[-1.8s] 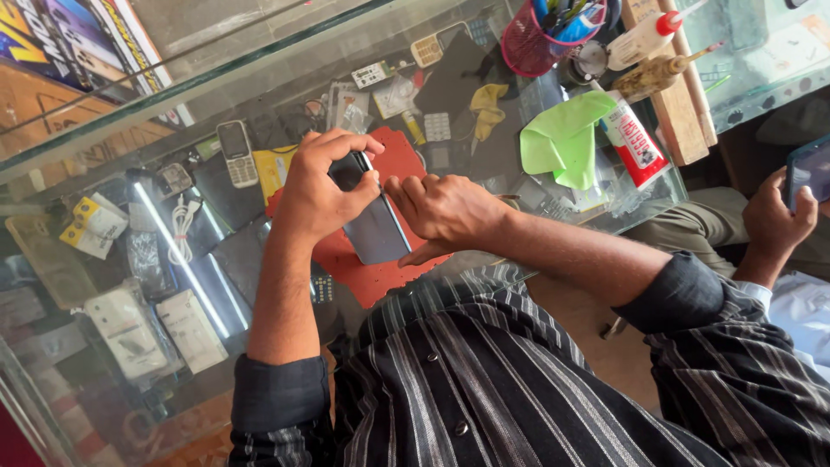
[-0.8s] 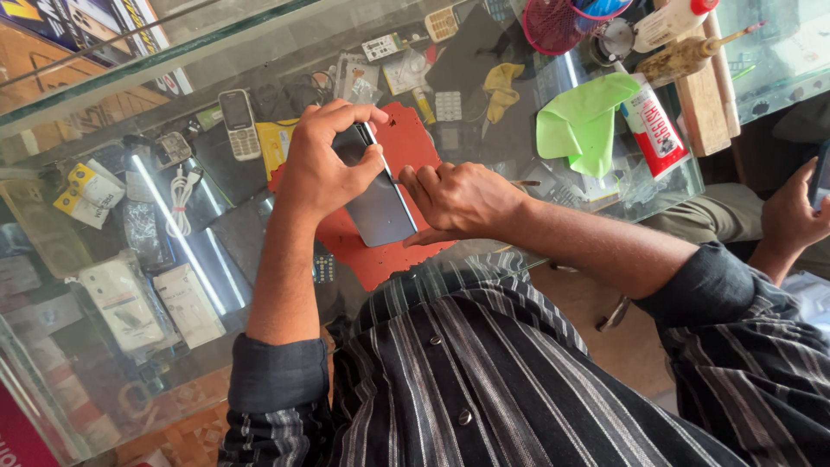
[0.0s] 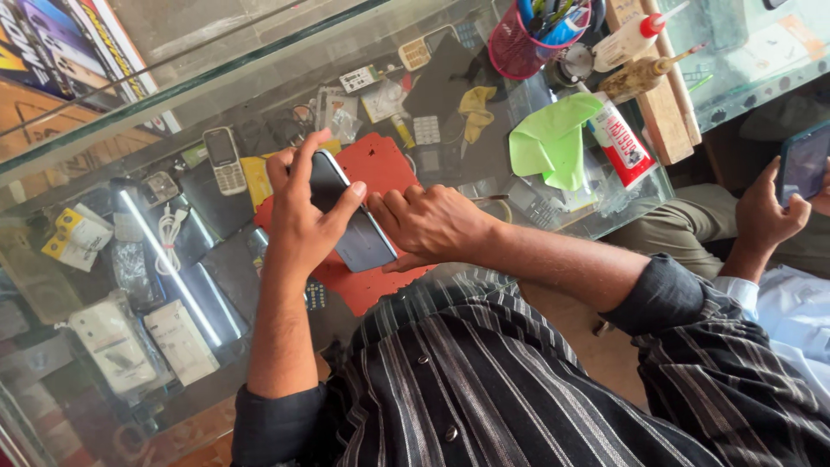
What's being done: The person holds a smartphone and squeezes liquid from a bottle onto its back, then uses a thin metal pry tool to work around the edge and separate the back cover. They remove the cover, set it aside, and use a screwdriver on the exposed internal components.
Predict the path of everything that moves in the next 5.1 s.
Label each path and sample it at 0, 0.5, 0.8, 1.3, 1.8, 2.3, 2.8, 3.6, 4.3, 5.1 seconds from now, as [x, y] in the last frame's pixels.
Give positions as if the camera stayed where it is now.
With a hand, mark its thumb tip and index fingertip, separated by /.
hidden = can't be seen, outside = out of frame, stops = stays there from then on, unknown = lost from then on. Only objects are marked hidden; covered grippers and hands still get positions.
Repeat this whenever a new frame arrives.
blue smartphone: [350, 211] [347, 213] [351, 212] [353, 210] [348, 210] [347, 220] [351, 218] [359, 212] [342, 208] [314, 182]
thin metal pry tool: [438, 201] [434, 206] [438, 205] [447, 217] [456, 239] [454, 228] [445, 229] [457, 234] [456, 238] [442, 196]
left hand: [361, 187]/[325, 133] [354, 198]/[329, 134] [353, 197]/[329, 133] [355, 193]/[332, 129] [348, 194]/[324, 130] [349, 216]/[323, 143] [362, 211]/[319, 143] [366, 203]/[337, 131] [339, 191]/[300, 127] [293, 182]/[279, 171]
right hand: [393, 274]/[380, 190] [395, 283]/[382, 197] [393, 275]/[380, 197] [392, 269]/[394, 215] [394, 263]/[406, 233] [395, 281]/[412, 213] [392, 295]/[396, 210] [399, 271]/[431, 247] [393, 258]/[415, 245] [397, 202]/[409, 196]

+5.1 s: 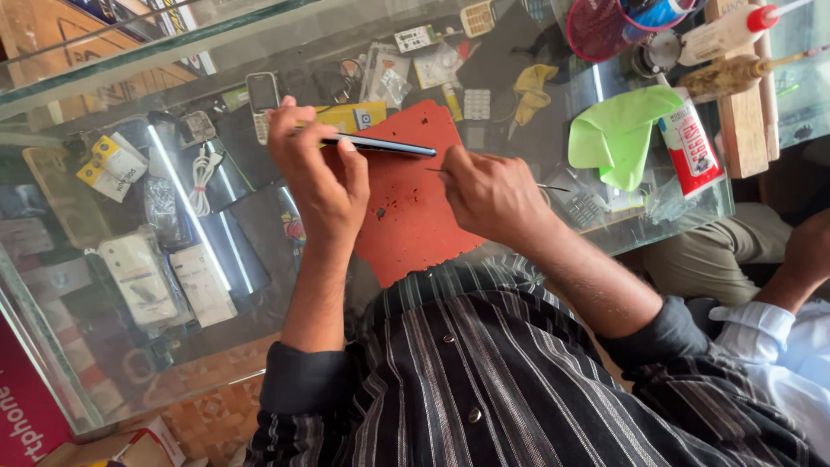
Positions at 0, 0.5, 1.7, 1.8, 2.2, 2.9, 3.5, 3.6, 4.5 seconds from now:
blue smartphone: [363, 144] [361, 131] [366, 121] stops
thin metal pry tool: [498, 179] [556, 120] stops
stained brown squeeze bottle with nozzle: [721, 78] [721, 78] [543, 170] [538, 172] [542, 176] [539, 174] [521, 155] [521, 154] [511, 162]
left hand: [342, 141]/[330, 128] [404, 144]/[373, 131] [438, 129]/[412, 124] [443, 128]/[417, 121] [438, 130]/[423, 131] [435, 151]/[416, 116] [434, 149]/[415, 118] [434, 149]/[415, 118] [421, 143]/[416, 116]
right hand: [444, 178]/[458, 173] [574, 94]/[599, 68] [529, 187]/[551, 143] [525, 188]/[546, 144] [527, 192]/[551, 149] [525, 190]/[555, 147] [508, 167]/[541, 129] [509, 165]/[540, 128] [495, 174]/[525, 133]

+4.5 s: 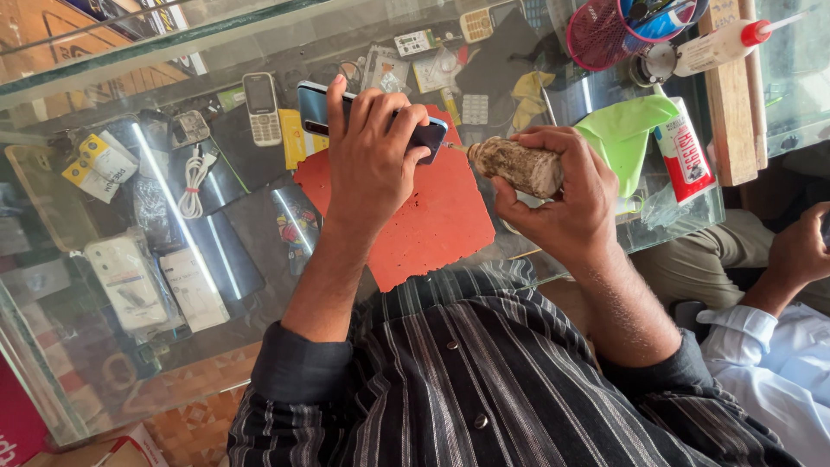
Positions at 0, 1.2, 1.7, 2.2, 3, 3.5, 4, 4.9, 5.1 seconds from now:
blue smartphone: [372, 121] [370, 123] [369, 126] [369, 128] [369, 169] stops
thin metal pry tool: [554, 122] [554, 122] [554, 122] [554, 122] [535, 129] [568, 180] [537, 145] [521, 147] [522, 149]
stained brown squeeze bottle with nozzle: [517, 167] [738, 135] [751, 87] [719, 85] stops
left hand: [424, 147]/[420, 120] [444, 130]/[428, 121] [446, 132]/[434, 128] [448, 142]/[421, 127] [448, 177]/[417, 151] [450, 159]/[415, 151] [443, 156]/[419, 152] [445, 157]/[424, 149] [445, 159]/[426, 151]
right hand: [500, 180]/[532, 139] [745, 147]/[765, 146] [744, 80]/[790, 65] [704, 110]/[726, 99] [520, 130]/[538, 128] [529, 145]/[521, 164] [486, 153]/[483, 143] [471, 150]/[475, 145] [472, 150]/[473, 149]

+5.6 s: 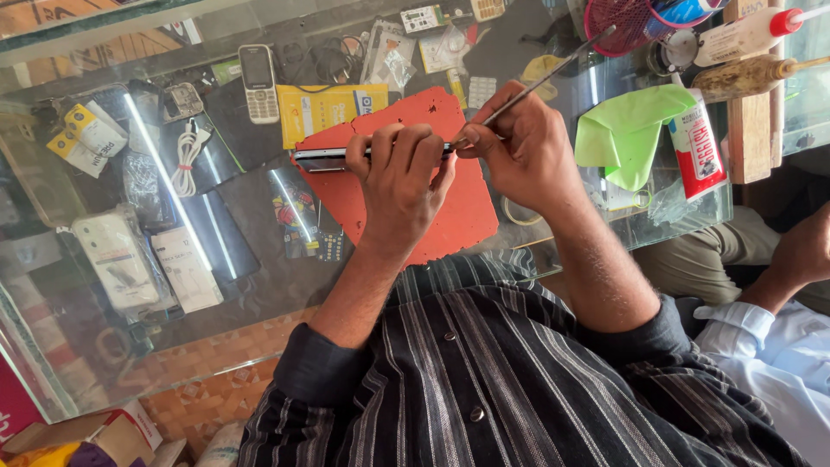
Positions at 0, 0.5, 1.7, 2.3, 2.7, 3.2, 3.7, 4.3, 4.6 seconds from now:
thin metal pry tool: [534, 87] [518, 128] [515, 164] [440, 93] [457, 96] [557, 99] [537, 176] [513, 189] [539, 168]
left hand: [450, 154]/[437, 148] [445, 162]/[441, 153] [454, 192]/[428, 180] [444, 185]/[438, 169] [446, 193]/[432, 182] [448, 177]/[436, 176] [427, 186]/[430, 180] [427, 186]/[425, 189] [435, 171]/[441, 171]
right hand: [475, 127]/[482, 123] [484, 142]/[493, 141] [460, 172]/[466, 168] [441, 160]/[446, 148] [444, 150]/[445, 143] [524, 116]/[527, 116] [479, 182]/[491, 180] [458, 186]/[466, 184] [460, 172]/[468, 167]

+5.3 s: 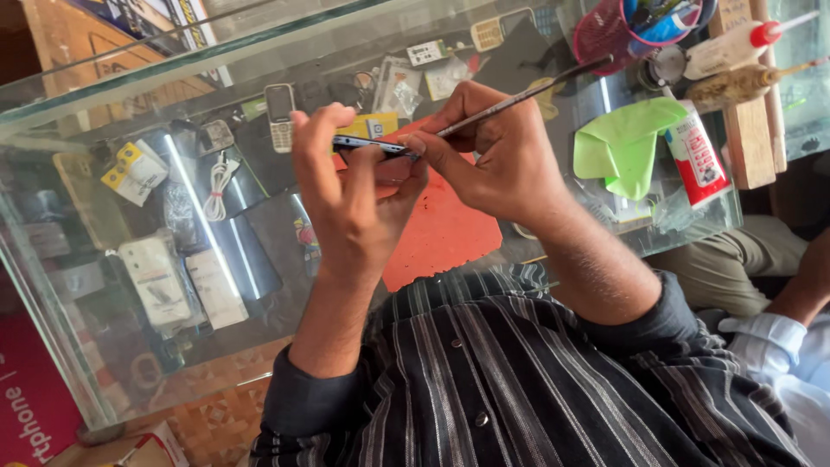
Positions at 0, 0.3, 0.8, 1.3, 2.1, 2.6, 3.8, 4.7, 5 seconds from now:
blue smartphone: [367, 147] [386, 147] [396, 156] [380, 157] [389, 161] [391, 172] [382, 185] [379, 183] [382, 160]
thin metal pry tool: [511, 101] [496, 129] [522, 98] [524, 129] [535, 122] [535, 129] [495, 153] [490, 152] [509, 190]
left hand: [410, 152]/[377, 157] [431, 156]/[403, 142] [435, 158]/[415, 157] [424, 157]/[392, 169] [429, 152]/[399, 174] [427, 166]/[398, 191] [386, 196]/[375, 208] [425, 207]/[384, 196] [412, 165]/[388, 168]
right hand: [417, 144]/[434, 134] [433, 145]/[446, 134] [437, 143]/[459, 139] [438, 151]/[453, 144] [438, 147]/[456, 142] [438, 165]/[456, 157] [447, 168]/[455, 167] [440, 168]/[448, 167] [433, 175]/[452, 168]

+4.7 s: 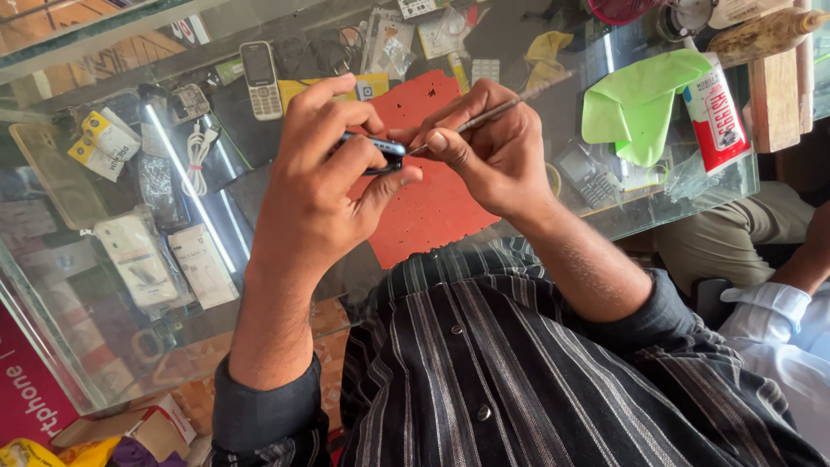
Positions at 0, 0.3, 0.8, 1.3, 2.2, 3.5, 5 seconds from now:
blue smartphone: [366, 150] [368, 124] [364, 125] [374, 119] [347, 122] [354, 136] [371, 148]
thin metal pry tool: [493, 113] [514, 156] [486, 84] [494, 103] [475, 150] [482, 147] [454, 181]
left hand: [419, 178]/[372, 165] [403, 130]/[376, 133] [392, 142]/[365, 144] [413, 153]/[367, 149] [379, 149]/[362, 127] [383, 179]/[374, 134] [397, 204]/[391, 148]
right hand: [435, 133]/[444, 131] [427, 141]/[449, 132] [425, 109]/[437, 108] [430, 120]/[443, 120] [421, 142]/[441, 141] [412, 150]/[431, 150] [411, 169]/[425, 166]

